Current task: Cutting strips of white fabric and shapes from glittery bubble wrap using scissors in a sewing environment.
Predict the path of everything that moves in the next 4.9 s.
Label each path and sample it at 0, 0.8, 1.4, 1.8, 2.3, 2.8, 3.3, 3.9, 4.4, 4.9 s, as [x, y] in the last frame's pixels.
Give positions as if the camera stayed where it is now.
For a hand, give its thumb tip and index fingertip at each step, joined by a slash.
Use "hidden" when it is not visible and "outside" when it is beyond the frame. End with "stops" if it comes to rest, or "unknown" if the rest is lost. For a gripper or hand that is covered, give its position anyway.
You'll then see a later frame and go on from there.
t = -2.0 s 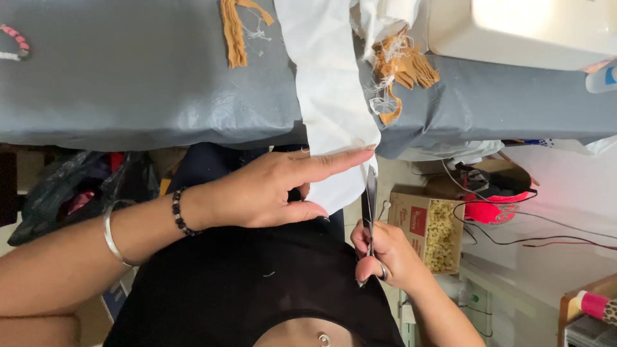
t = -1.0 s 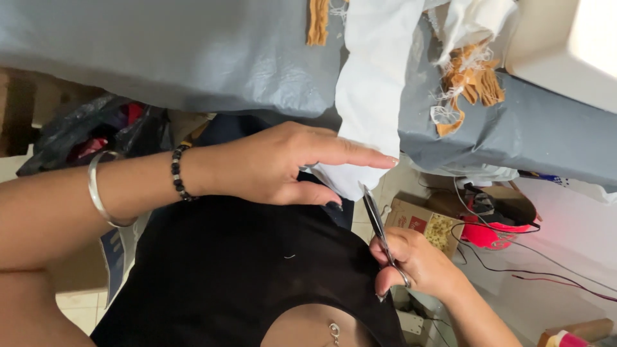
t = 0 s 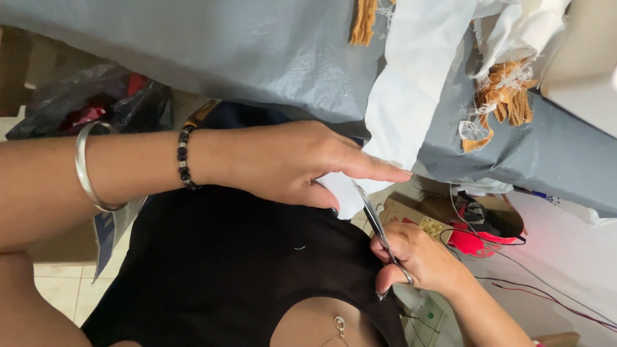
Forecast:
white fabric strip: [413, 82] [410, 86] [409, 86] [410, 86] [410, 88] [410, 89] [430, 81] [426, 93] [428, 92] [427, 77]
metal scissors: [376, 224] [374, 222] [371, 221] [371, 222] [371, 223] [369, 222] [380, 223] [382, 228] [385, 225] [391, 222]
left hand: [328, 209]/[404, 177] [327, 219]/[405, 189] [324, 223]/[402, 191] [326, 224]/[406, 191] [329, 224]/[405, 193] [329, 220]/[409, 194] [388, 193]/[437, 172] [393, 205]/[381, 181] [412, 202]/[393, 203] [410, 204]/[392, 201]
right hand: [385, 287]/[387, 258] [389, 285]/[387, 254] [385, 286]/[390, 255] [388, 285]/[390, 254] [388, 287]/[388, 255] [381, 282]/[389, 254] [389, 286]/[387, 260] [376, 286]/[378, 255] [373, 280]/[376, 250] [369, 277]/[366, 240]

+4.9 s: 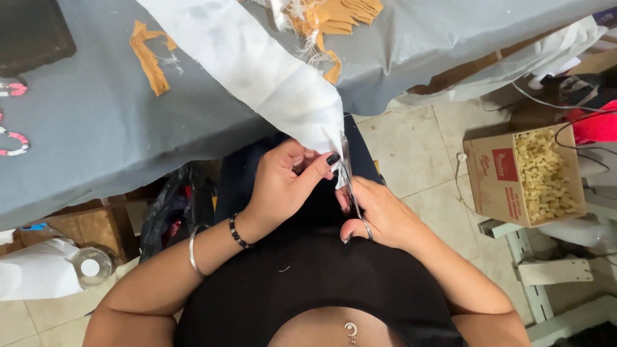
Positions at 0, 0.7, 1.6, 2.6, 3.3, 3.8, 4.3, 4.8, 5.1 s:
metal scissors: [348, 179] [354, 176] [355, 177] [363, 177] [360, 172] [359, 170] [358, 171] [361, 172] [363, 175]
left hand: [331, 157]/[321, 164] [342, 152]/[337, 166] [343, 155]/[341, 163] [345, 142]/[341, 124] [345, 148]/[346, 149] [341, 142]/[349, 144] [342, 145]/[350, 151] [336, 148]/[344, 135] [328, 153]/[338, 132]
right hand: [345, 241]/[344, 207] [344, 239]/[340, 211] [342, 234]/[345, 217] [343, 235]/[354, 214] [347, 234]/[347, 205] [344, 230]/[346, 207] [348, 234]/[345, 207] [343, 233]/[352, 210] [346, 234]/[356, 212]

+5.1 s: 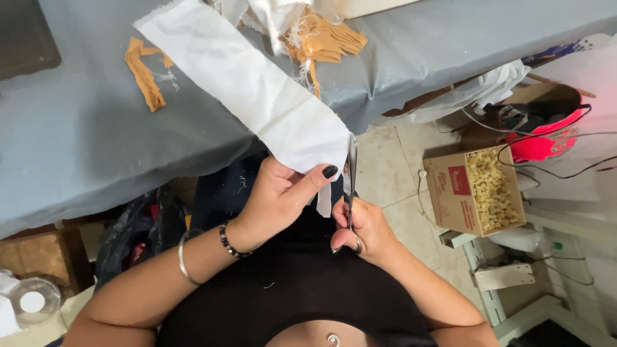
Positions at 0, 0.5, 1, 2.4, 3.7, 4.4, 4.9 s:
white fabric strip: [247, 85] [237, 92] [235, 92] [241, 92] [211, 90] [217, 91] [208, 100]
metal scissors: [350, 191] [348, 197] [346, 197] [342, 197] [336, 204] [311, 194] [310, 196]
left hand: [324, 170]/[333, 150] [303, 177]/[313, 157] [288, 175]/[290, 173] [297, 182]/[274, 190] [255, 201]/[263, 185] [253, 194]/[228, 199] [244, 202]/[215, 206]
right hand: [337, 248]/[343, 226] [341, 255]/[347, 230] [345, 256]/[344, 225] [348, 248]/[357, 226] [356, 249]/[367, 227] [330, 238]/[339, 217] [334, 239]/[346, 213]

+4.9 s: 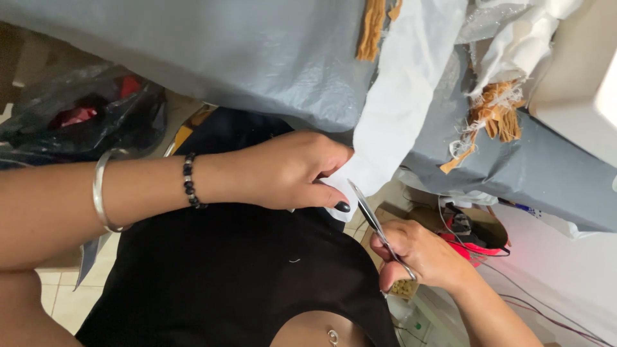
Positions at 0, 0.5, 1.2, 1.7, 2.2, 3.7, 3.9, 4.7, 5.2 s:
white fabric strip: [401, 93] [401, 93] [401, 94] [397, 94] [396, 101] [403, 103] [407, 106] [445, 151] [466, 163]
metal scissors: [373, 223] [378, 222] [373, 219] [375, 219] [375, 222] [388, 240] [395, 239] [444, 254] [409, 257]
left hand: [346, 202]/[317, 186] [353, 202]/[309, 182] [342, 211]/[311, 188] [346, 199]/[306, 186] [345, 202]/[308, 190] [363, 207]/[355, 220] [382, 211]/[372, 226] [443, 214]/[417, 228] [476, 228]/[460, 236]
right hand: [391, 283]/[389, 255] [395, 281]/[398, 255] [389, 281]/[391, 245] [388, 277]/[394, 243] [381, 281]/[393, 245] [396, 300]/[401, 267] [395, 290]/[393, 268] [412, 307]/[397, 260] [399, 315]/[387, 278]

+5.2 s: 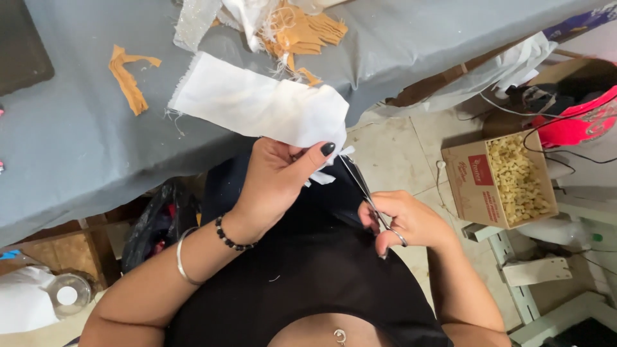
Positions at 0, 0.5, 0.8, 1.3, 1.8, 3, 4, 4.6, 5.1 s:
white fabric strip: [265, 106] [265, 107] [278, 111] [275, 110] [275, 109] [279, 114] [279, 124] [274, 125] [270, 123]
metal scissors: [366, 196] [361, 192] [362, 191] [349, 183] [345, 186] [352, 190] [348, 189] stops
left hand: [336, 140]/[334, 156] [346, 133]/[333, 162] [339, 155]/[325, 178] [341, 157]/[330, 160] [338, 152]/[329, 147] [336, 145]/[327, 118] [330, 138]/[326, 117] [324, 141]/[322, 133] [324, 140]/[313, 108]
right hand: [381, 255]/[368, 226] [362, 250]/[352, 218] [359, 247]/[349, 214] [339, 241]/[334, 206] [338, 246]/[330, 213] [346, 252]/[339, 220] [338, 246]/[338, 223] [337, 241]/[342, 223] [339, 250]/[339, 224]

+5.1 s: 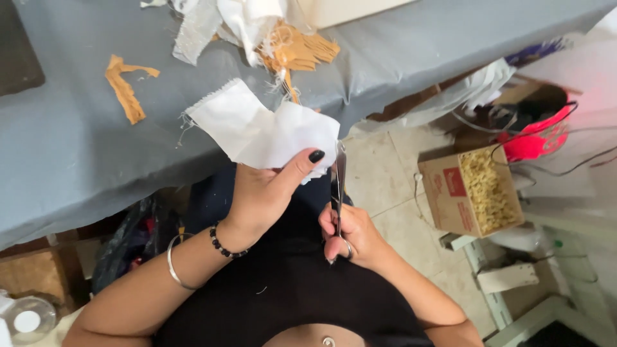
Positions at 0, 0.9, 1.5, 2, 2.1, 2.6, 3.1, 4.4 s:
white fabric strip: [268, 133] [252, 137] [245, 142] [245, 147] [248, 150] [255, 150] [260, 149] [234, 160]
metal scissors: [337, 198] [340, 199] [341, 198] [340, 203] [339, 201] [340, 202] [350, 209] [330, 214]
left hand: [321, 149]/[309, 119] [305, 157]/[304, 128] [288, 174]/[293, 139] [288, 179]/[296, 143] [290, 186]/[297, 153] [283, 188]/[288, 173] [283, 196]/[279, 193] [250, 215]/[217, 219]
right hand: [332, 258]/[330, 233] [332, 257]/[336, 231] [335, 257]/[341, 232] [337, 265]/[338, 234] [336, 265]/[336, 232] [339, 264]/[340, 233] [353, 270]/[357, 241] [342, 268]/[355, 241]

